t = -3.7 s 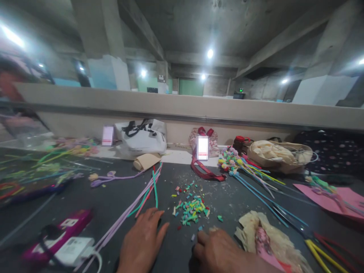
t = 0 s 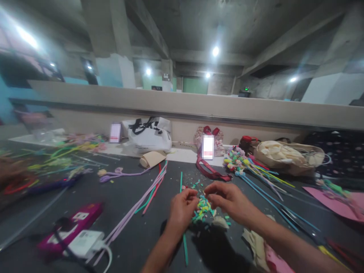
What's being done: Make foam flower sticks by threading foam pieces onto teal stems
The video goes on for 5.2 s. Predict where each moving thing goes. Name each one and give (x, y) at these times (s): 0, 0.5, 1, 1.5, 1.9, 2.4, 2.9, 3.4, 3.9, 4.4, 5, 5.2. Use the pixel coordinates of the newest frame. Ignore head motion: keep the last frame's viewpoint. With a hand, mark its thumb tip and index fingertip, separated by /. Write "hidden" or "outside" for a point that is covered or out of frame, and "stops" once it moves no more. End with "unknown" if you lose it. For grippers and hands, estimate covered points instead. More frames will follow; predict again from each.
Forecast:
teal pipe-cleaner stem: (183, 218) (183, 218) (183, 218) (190, 215) (196, 214) (197, 220) (198, 205) (190, 201) (171, 206) (166, 220) (174, 221) (178, 223)
left hand: (198, 200)/(199, 196) (197, 201)/(204, 197) (173, 182)/(173, 190) (171, 181)/(170, 188) (182, 187)/(182, 191) (184, 190)/(185, 191) (178, 188)/(178, 187) (171, 186)/(172, 185) (160, 185)/(162, 183) (173, 187)/(176, 185) (179, 189)/(181, 188) (189, 192)/(190, 195)
right hand: (209, 199)/(204, 197) (208, 198)/(203, 200) (187, 177)/(187, 176) (182, 177)/(183, 174) (181, 178)/(181, 180) (187, 184)/(183, 194) (186, 202)/(184, 205) (190, 200)/(194, 206) (217, 201)/(210, 201) (217, 192)/(212, 195) (228, 197)/(224, 196) (220, 193)/(219, 192)

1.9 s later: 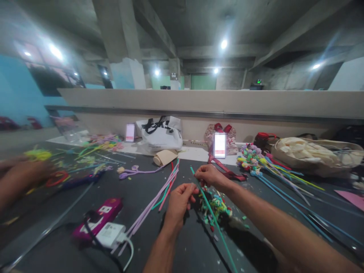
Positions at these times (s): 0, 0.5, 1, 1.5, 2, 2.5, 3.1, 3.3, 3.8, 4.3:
teal pipe-cleaner stem: (212, 214) (213, 220) (214, 205) (205, 201) (185, 204) (182, 218) (189, 219) (194, 222) (196, 221) (189, 222)
left hand: (196, 186)/(196, 190) (198, 189)/(199, 190) (192, 186)/(192, 186) (184, 184)/(186, 183) (174, 183)/(176, 181) (186, 185)/(189, 184) (193, 188)/(195, 187) (204, 192)/(205, 194) (214, 199)/(211, 205) (199, 188)/(196, 194)
right hand: (194, 176)/(194, 178) (201, 183)/(198, 193) (201, 201)/(199, 204) (204, 200)/(208, 205) (233, 201)/(225, 201) (232, 192)/(227, 195) (245, 198)/(241, 197) (236, 194)/(235, 192) (215, 190)/(210, 187) (228, 203)/(229, 208)

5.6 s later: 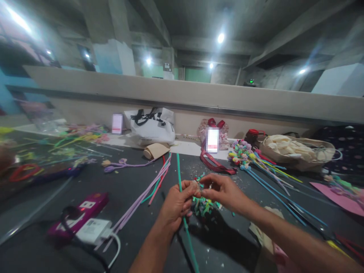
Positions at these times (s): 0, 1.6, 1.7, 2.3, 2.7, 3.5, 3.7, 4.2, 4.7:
teal pipe-cleaner stem: (184, 215) (188, 215) (186, 215) (191, 214) (186, 220) (180, 228) (180, 224) (180, 227) (181, 228)
left hand: (196, 184)/(193, 190) (203, 190)/(208, 195) (202, 190)/(208, 197) (197, 184)/(209, 195) (201, 190)/(205, 196) (203, 193)/(206, 203) (200, 189)/(198, 190) (201, 189)/(199, 191) (202, 189)/(201, 198)
right hand: (202, 193)/(200, 187) (253, 233)/(252, 243) (242, 216)/(240, 223) (209, 171)/(207, 174) (202, 177)/(199, 175) (206, 190)/(204, 194) (205, 190)/(206, 195) (202, 190)/(201, 189) (201, 194)/(199, 192)

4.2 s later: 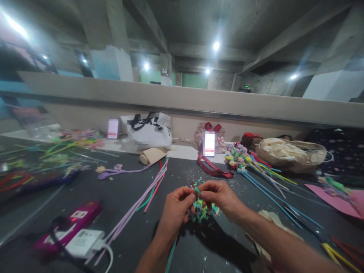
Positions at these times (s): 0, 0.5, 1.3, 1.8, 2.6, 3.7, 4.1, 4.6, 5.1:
teal pipe-cleaner stem: (176, 235) (177, 236) (178, 236) (180, 237) (176, 230) (183, 230) stops
left hand: (197, 194)/(196, 197) (199, 194)/(198, 204) (196, 193)/(193, 202) (196, 200)/(194, 205) (194, 193)/(193, 196) (196, 193)/(194, 199) (202, 197)/(199, 205) (197, 195)/(195, 201) (199, 195)/(197, 202)
right hand: (199, 196)/(198, 195) (198, 199)/(196, 198) (196, 198)/(192, 198) (198, 205)/(195, 200) (195, 193)/(198, 195) (198, 195)/(196, 199) (200, 198)/(201, 200) (196, 196)/(194, 197) (197, 196)/(195, 197)

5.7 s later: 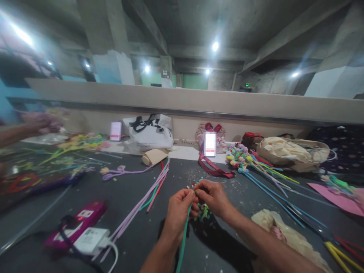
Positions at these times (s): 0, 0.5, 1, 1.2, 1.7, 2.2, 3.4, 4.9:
teal pipe-cleaner stem: (185, 229) (188, 228) (182, 231) (182, 232) (176, 228) (177, 229) (178, 232) (186, 235)
pile of small colorful foam pieces: (206, 210) (206, 210) (206, 210) (206, 210) (206, 210) (206, 210) (205, 202) (214, 205)
left hand: (197, 192)/(197, 200) (201, 196)/(196, 189) (200, 195)/(197, 198) (199, 194)/(197, 197) (190, 188)/(187, 191) (187, 187)/(186, 190) (192, 189)/(191, 193) (205, 196)/(204, 209)
right hand: (197, 193)/(194, 195) (202, 187)/(203, 196) (199, 189)/(199, 192) (198, 188)/(199, 192) (203, 180)/(198, 183) (209, 232)/(207, 238) (224, 206)/(225, 212) (203, 189)/(205, 193)

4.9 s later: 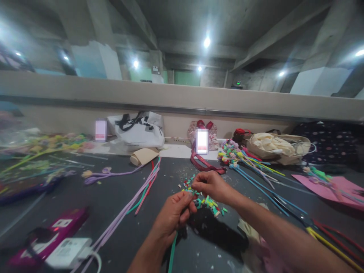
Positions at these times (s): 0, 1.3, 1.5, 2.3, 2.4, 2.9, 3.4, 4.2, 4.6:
teal pipe-cleaner stem: (175, 237) (168, 234) (168, 234) (169, 236) (168, 235) (171, 233) (169, 232) (167, 228) (167, 228)
pile of small colorful foam pieces: (205, 202) (186, 197) (188, 198) (188, 198) (188, 198) (188, 198) (188, 198) (191, 202) (195, 202)
left hand: (195, 194)/(195, 208) (180, 187)/(183, 189) (181, 187)/(183, 190) (183, 187)/(185, 190) (183, 187)/(184, 191) (187, 190)/(189, 196) (184, 187)/(184, 195) (180, 185)/(181, 190) (180, 186)/(181, 190)
right hand: (193, 187)/(195, 192) (196, 203)/(194, 205) (200, 200)/(199, 202) (206, 207)/(201, 205) (205, 205)/(200, 203) (202, 196)/(201, 196) (203, 198)/(200, 201) (212, 205)/(210, 211) (208, 193)/(205, 195)

